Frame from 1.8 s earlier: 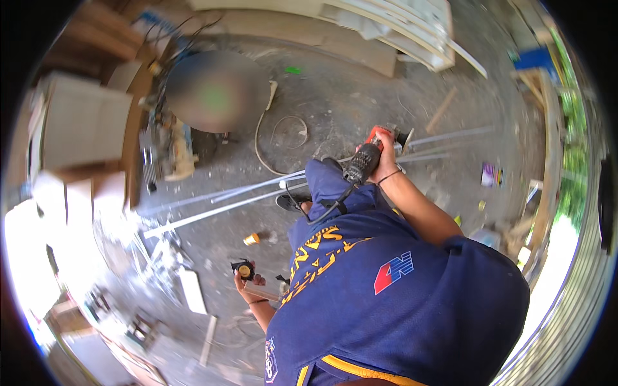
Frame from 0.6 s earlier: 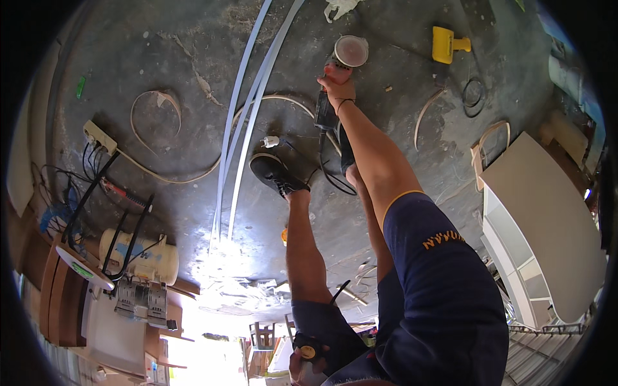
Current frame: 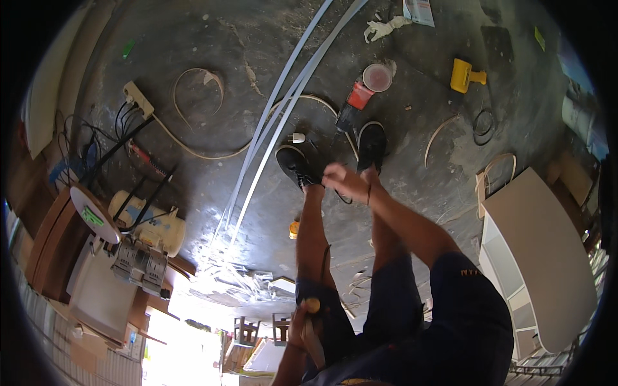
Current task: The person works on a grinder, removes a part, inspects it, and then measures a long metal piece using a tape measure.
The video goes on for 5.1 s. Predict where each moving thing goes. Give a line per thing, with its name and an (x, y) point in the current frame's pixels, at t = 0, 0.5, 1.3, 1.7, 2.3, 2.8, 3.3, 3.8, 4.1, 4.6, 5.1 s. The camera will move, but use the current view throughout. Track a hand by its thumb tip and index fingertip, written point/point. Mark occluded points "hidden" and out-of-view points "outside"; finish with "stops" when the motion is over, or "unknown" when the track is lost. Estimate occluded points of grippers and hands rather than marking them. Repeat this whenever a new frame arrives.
black tape measure: (311, 306) (321, 200) (325, 123) (314, 111) stops
small white wooden block: (314, 345) (326, 242) (312, 135) (321, 138) stops
left hand: (300, 301)/(317, 303) (316, 195)/(319, 189) (312, 196)/(311, 196) (267, 277)/(274, 274) (310, 236)/(303, 225) (420, 265)/(416, 244) (466, 260)/(462, 250) (500, 254)/(493, 249) (450, 261)/(445, 255) (449, 301)/(442, 296) (447, 303)/(439, 298)
right hand: (325, 180)/(325, 175) (310, 191)/(305, 185) (319, 122)/(330, 112) (342, 172)/(345, 167) (398, 290)/(397, 283) (414, 315)/(413, 308) (450, 340)/(450, 335) (538, 344)/(540, 341) (560, 296)/(565, 290) (559, 289)/(563, 283) (571, 294)/(567, 295)

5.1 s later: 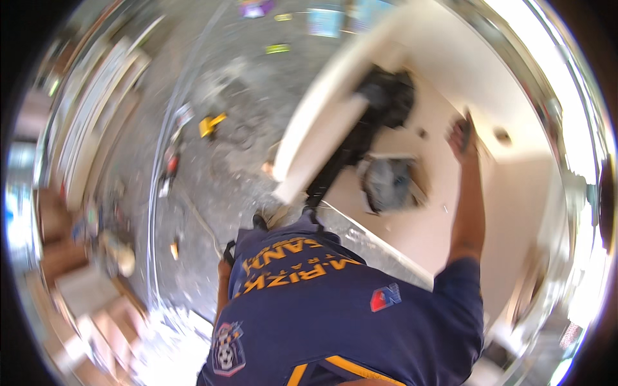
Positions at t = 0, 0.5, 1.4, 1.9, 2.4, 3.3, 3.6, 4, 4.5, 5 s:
red and black angle grinder: (172, 164) (172, 164) (172, 164) (172, 164) (172, 164) (133, 119) (122, 116) (139, 138) (146, 146) (138, 145)
round sanding pad with black backing: (171, 153) (171, 153) (171, 153) (171, 153) (171, 153) (143, 131) (125, 110) (137, 144) (147, 143) (138, 136)
cutting disc with orange label: (467, 131) (444, 146) (134, 184) (126, 215) (148, 213) (130, 222) (124, 208) (117, 179) (123, 169) (130, 157)
left hand: (230, 255)/(229, 257) (234, 255)/(235, 259) (132, 201)/(144, 197) (128, 216)/(133, 211) (149, 215)/(154, 215) (128, 223)/(135, 222) (122, 209)/(128, 209) (115, 180)/(121, 180) (122, 168)/(126, 168) (129, 155)/(132, 157)
right hand: (457, 112)/(455, 126) (433, 130)/(442, 136) (137, 166)/(146, 166) (119, 212)/(122, 210) (160, 189)/(163, 193) (139, 114)/(135, 113) (126, 119)/(127, 112) (145, 140)/(146, 135) (150, 151)/(155, 145) (140, 148)/(144, 148)

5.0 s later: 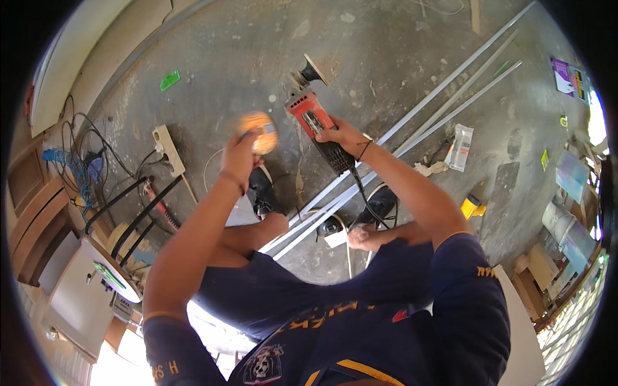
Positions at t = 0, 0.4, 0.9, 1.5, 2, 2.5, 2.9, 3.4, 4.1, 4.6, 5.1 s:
red and black angle grinder: (315, 120) (355, 107) (355, 181) (376, 231) (374, 251) (379, 245) (369, 250) (381, 251) (383, 248) (375, 256) (342, 265)
round sanding pad with black backing: (313, 70) (369, 50) (364, 79) (396, 110) (403, 177) (404, 188) (378, 162) (404, 166) (412, 169) (390, 168) (338, 118)
cutting disc with orange label: (257, 133) (316, 129) hidden hidden hidden (309, 134) stops
left hand: (259, 132)/(262, 134) (306, 124)/(305, 132) (274, 113)/(340, 94) (286, 196)/(361, 130) (324, 212)/(371, 172) (335, 205)/(378, 172) (311, 211)/(365, 178) (327, 212)/(382, 173) (328, 205)/(383, 172) (305, 218)/(370, 185) (272, 233)/(324, 204)
right hand: (318, 136)/(316, 125) (352, 123)/(347, 109) (359, 205)/(337, 164) (435, 105)/(356, 83) (429, 176)/(377, 136) (404, 192)/(403, 189) (422, 214)/(420, 195) (427, 175)/(441, 135) (424, 205)/(432, 129) (436, 102)/(407, 88) (338, 124)/(337, 99)

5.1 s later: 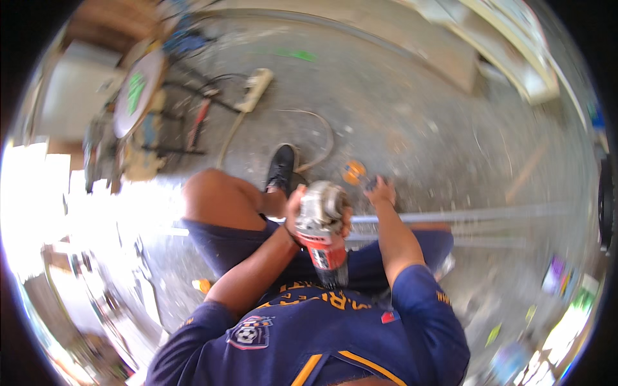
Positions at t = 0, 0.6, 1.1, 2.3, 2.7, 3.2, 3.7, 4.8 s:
red and black angle grinder: (324, 241) (320, 235) (292, 229) (351, 218) (352, 239) (338, 242) (343, 249) (352, 250)
round sanding pad with black backing: (373, 184) (158, 86) (142, 99) stops
cutting disc with orange label: (354, 173) (354, 173) (354, 173) (405, 142) (376, 198) (358, 202) stops
left hand: (297, 181)/(348, 195) (296, 208)/(331, 200) (270, 217)/(301, 205) (309, 152)/(369, 164) (328, 168)/(371, 173) (325, 173)/(369, 185) (341, 185)/(376, 197) (353, 190)/(379, 208)
right hand: (367, 190)/(381, 175) (165, 90)/(171, 65) (258, 91)/(260, 87) (422, 165)/(430, 161) (386, 232)/(394, 235) (356, 244)/(360, 240) (355, 236)/(366, 206) (382, 219)/(376, 206)

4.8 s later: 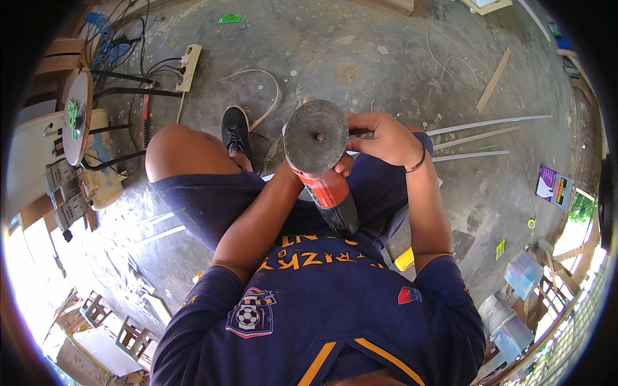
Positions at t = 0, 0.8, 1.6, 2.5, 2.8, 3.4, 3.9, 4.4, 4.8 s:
red and black angle grinder: (325, 185) (335, 165) (342, 164) (329, 180) (329, 180) (330, 175) stops
cutting disc with orange label: (317, 136) (345, 105) (345, 109) (317, 129) (318, 128) (317, 121) stops
round metal lock nut: hidden hidden hidden hidden hidden (379, 110) (372, 107) (363, 108) (330, 120)
left hand: (306, 122)/(340, 132) (301, 97)/(350, 107) (310, 97)/(354, 106) (317, 148)/(334, 112) (318, 158)/(333, 114) (304, 116)/(334, 117) (304, 115)/(334, 115) (306, 114)/(336, 114) (311, 118)/(332, 109)
right hand: (347, 143)/(337, 131) (363, 121)/(357, 93) (361, 127)/(359, 94) (323, 150)/(334, 109) (329, 149)/(338, 106) (384, 120)/(370, 97) (382, 112)/(366, 95) (364, 123)/(363, 100) (338, 131)/(333, 110)

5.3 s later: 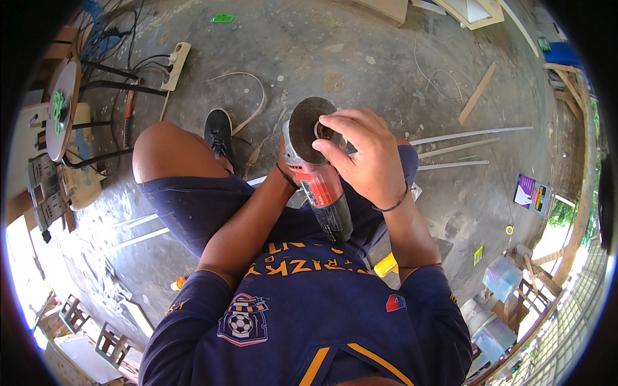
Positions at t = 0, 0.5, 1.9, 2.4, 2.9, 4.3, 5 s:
red and black angle grinder: (319, 182) (319, 183) (319, 185) (319, 188) (322, 185) (330, 188) (338, 182)
cutting disc with orange label: (315, 129) (315, 131) (317, 131) (318, 134) (323, 132) (339, 134) (358, 131)
round metal lock nut: (324, 129) (322, 130) (325, 131) (326, 134) (328, 133) hidden (374, 134)
left hand: (312, 133)/(322, 118) (308, 130)/(325, 121) (323, 144)/(330, 126) (322, 138)/(330, 123) (325, 134)/(335, 123) (337, 160)/(339, 118) (307, 123)/(358, 120)
right hand: (325, 144)/(329, 123) (332, 143)/(330, 123) (321, 144)/(335, 120) (329, 147)/(337, 111) (349, 154)/(354, 110) (348, 147)/(355, 129) (379, 153)/(382, 126)

